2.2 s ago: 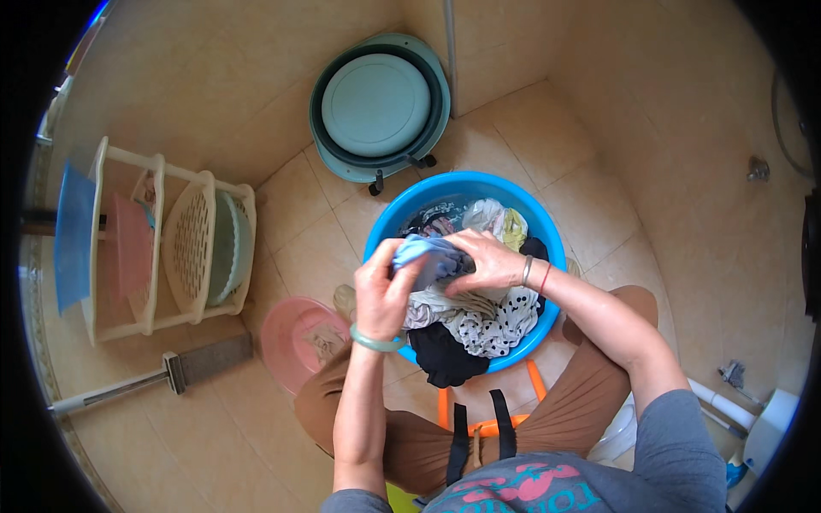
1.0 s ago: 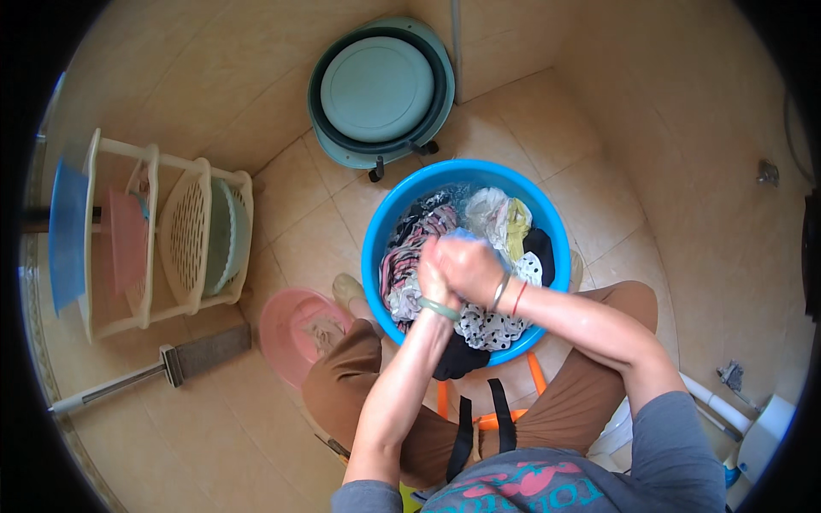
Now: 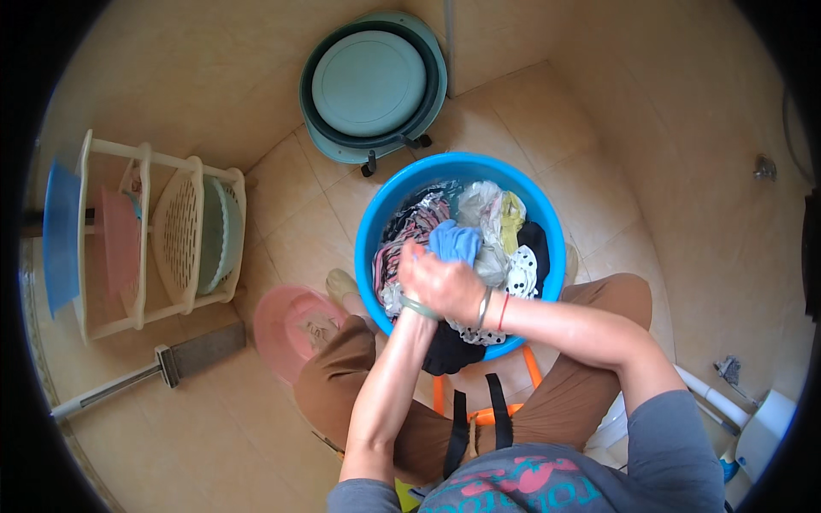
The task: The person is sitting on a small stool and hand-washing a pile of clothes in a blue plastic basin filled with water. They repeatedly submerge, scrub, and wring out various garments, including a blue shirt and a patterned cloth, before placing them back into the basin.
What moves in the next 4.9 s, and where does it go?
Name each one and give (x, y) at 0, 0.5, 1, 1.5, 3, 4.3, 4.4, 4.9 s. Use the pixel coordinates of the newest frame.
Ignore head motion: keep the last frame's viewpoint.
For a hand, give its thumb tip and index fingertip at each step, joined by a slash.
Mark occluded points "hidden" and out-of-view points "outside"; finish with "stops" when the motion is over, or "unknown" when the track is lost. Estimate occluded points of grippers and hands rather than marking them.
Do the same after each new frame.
light blue garment: (453, 245) (452, 238) (406, 238) (424, 248) (429, 238) (467, 267) (472, 249) (451, 262)
left hand: (414, 242)/(427, 243) (448, 248)/(440, 235) (353, 229)/(354, 219) (376, 215)/(399, 202) (445, 248)/(429, 220) (434, 228)/(449, 236) (419, 228)/(430, 245) (397, 235)/(410, 237)
right hand: (425, 276)/(426, 269) (446, 247)/(448, 216) (460, 234)/(464, 219) (387, 313)/(381, 300) (429, 220)/(430, 217) (450, 225)/(458, 228) (431, 265)/(437, 263) (402, 283)/(409, 281)

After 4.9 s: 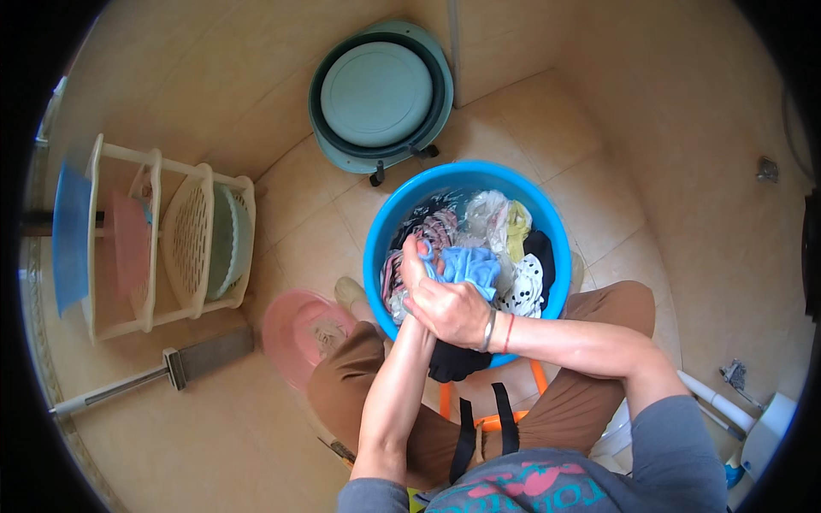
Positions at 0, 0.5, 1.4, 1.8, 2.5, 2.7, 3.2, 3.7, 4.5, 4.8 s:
light blue garment: (466, 267) (478, 250) (475, 253) (483, 267) (454, 263) (456, 261) (466, 253) (455, 253) (483, 257) (460, 267)
left hand: (414, 241)/(427, 243) (471, 253)/(460, 229) (425, 205)/(447, 206) (450, 237)/(463, 239) (393, 228)/(426, 215) (397, 228)/(426, 217) (410, 235)/(423, 236) (394, 236)/(408, 230) (452, 273)/(431, 241) (431, 258)/(435, 238)
right hand: (420, 286)/(427, 284) (461, 221)/(463, 224) (423, 312)/(424, 301) (463, 233)/(471, 240) (450, 253)/(446, 235) (461, 240)/(459, 235) (477, 208)/(468, 211) (477, 207)/(478, 217) (479, 222)/(480, 217) (495, 259)/(493, 247)

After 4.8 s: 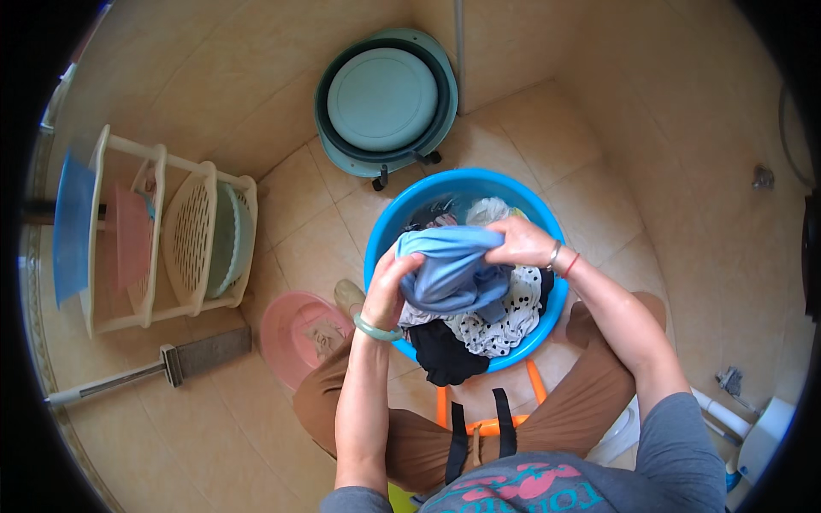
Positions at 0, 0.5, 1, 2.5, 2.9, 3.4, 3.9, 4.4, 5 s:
light blue garment: (452, 265) (431, 249) (465, 240) (448, 256) (451, 251) (405, 251) (459, 254) (480, 274) (477, 277)
left hand: (424, 255)/(427, 237) (382, 251)/(379, 220) (420, 228)/(434, 244) (440, 259)/(442, 246) (423, 280)/(406, 251) (351, 253)/(367, 233) (402, 227)/(424, 244) (442, 241)/(452, 250) (449, 245)/(459, 249)
right hand: (485, 258)/(483, 247) (476, 244)/(458, 205) (430, 270)/(437, 265) (453, 276)/(449, 240) (483, 218)/(475, 200) (444, 271)/(421, 232) (424, 273)/(430, 268) (455, 246)/(460, 247) (457, 230)/(465, 234)

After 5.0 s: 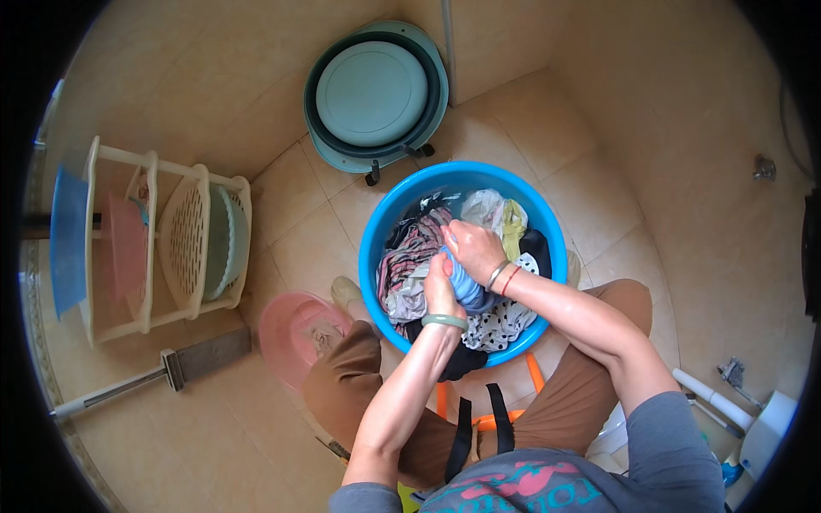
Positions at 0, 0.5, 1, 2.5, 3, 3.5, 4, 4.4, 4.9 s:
light blue garment: (467, 283) (455, 289) (447, 276) (408, 272) (480, 291) (478, 291) (456, 289) (456, 273) (437, 263)
left hand: (439, 250)/(449, 255) (423, 253)/(431, 257) (392, 262)/(398, 251) (347, 256)/(359, 232) (449, 257)/(462, 252) (453, 260)/(467, 258) (430, 255)/(443, 258) (414, 258)/(429, 252) (433, 265)/(432, 252)
right hand: (446, 236)/(455, 239) (427, 254)/(437, 258) (452, 231)/(471, 241) (424, 273)/(411, 247) (447, 227)/(455, 234) (455, 238)/(460, 243) (429, 251)/(436, 251) (450, 222)/(465, 228) (453, 265)/(432, 226)

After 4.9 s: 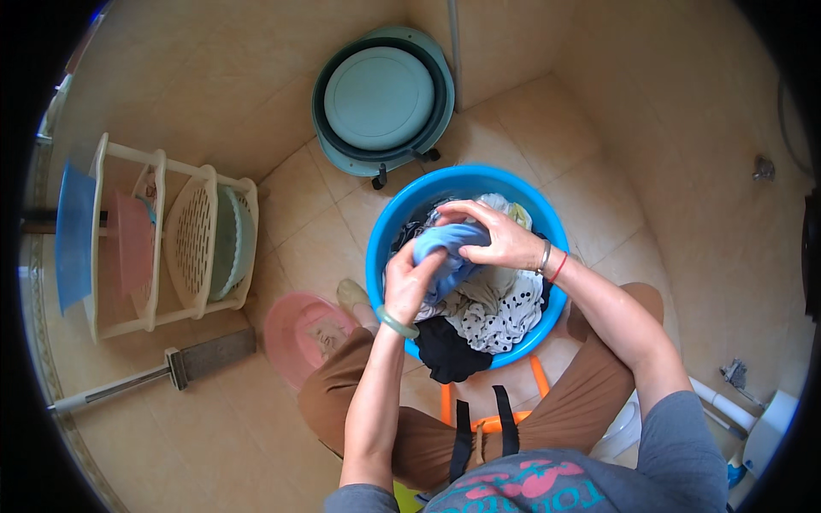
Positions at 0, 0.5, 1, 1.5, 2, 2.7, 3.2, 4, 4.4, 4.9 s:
light blue garment: (448, 253) (439, 251) (412, 251) (430, 259) (460, 268) (481, 280) (473, 271) (446, 256) (415, 254) (445, 255)
left hand: (444, 254)/(443, 242) (397, 266)/(391, 249) (347, 254)/(352, 233) (388, 221)/(407, 221) (422, 246)/(434, 251) (450, 251)/(458, 255) (425, 248)/(434, 256) (397, 263)/(398, 256) (352, 257)/(355, 236) (401, 224)/(417, 231)
right hand: (463, 253)/(443, 217) (482, 197)/(480, 201) (471, 248)/(456, 222) (407, 323)/(394, 310) (420, 293)/(428, 294) (455, 235)/(461, 236) (466, 209)/(477, 223) (478, 211)/(468, 205) (462, 249)/(452, 214) (404, 317)/(402, 305)

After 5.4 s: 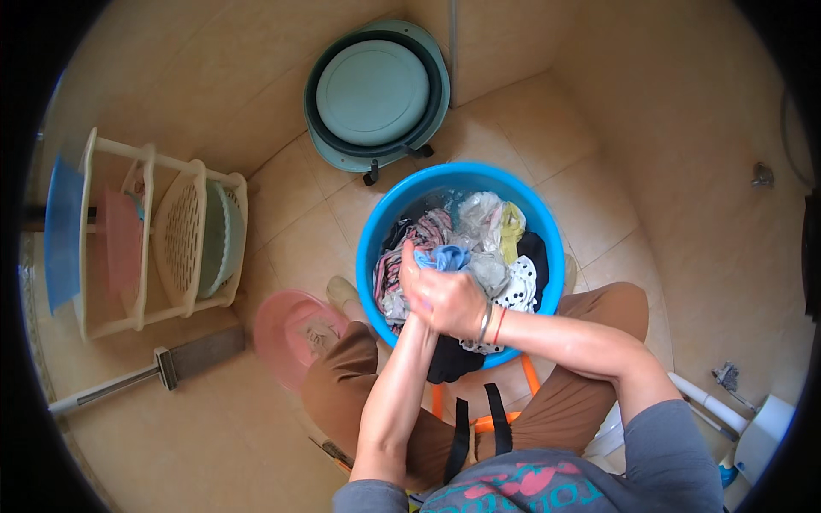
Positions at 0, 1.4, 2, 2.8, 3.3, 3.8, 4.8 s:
light blue garment: (444, 260) (418, 262) (436, 215) (435, 187) (431, 167) (439, 175) (428, 168)
left hand: (422, 247)/(432, 243) (402, 235)/(419, 240) (411, 219)/(422, 221) (423, 180)/(424, 177) (417, 156)/(427, 158) (416, 171)/(423, 174) (417, 156)/(420, 157)
right hand: (420, 285)/(424, 282) (423, 277)/(423, 262) (411, 223)/(416, 223) (431, 169)/(427, 162) (420, 189)/(416, 181) (410, 181)/(415, 180) (424, 171)/(421, 165)

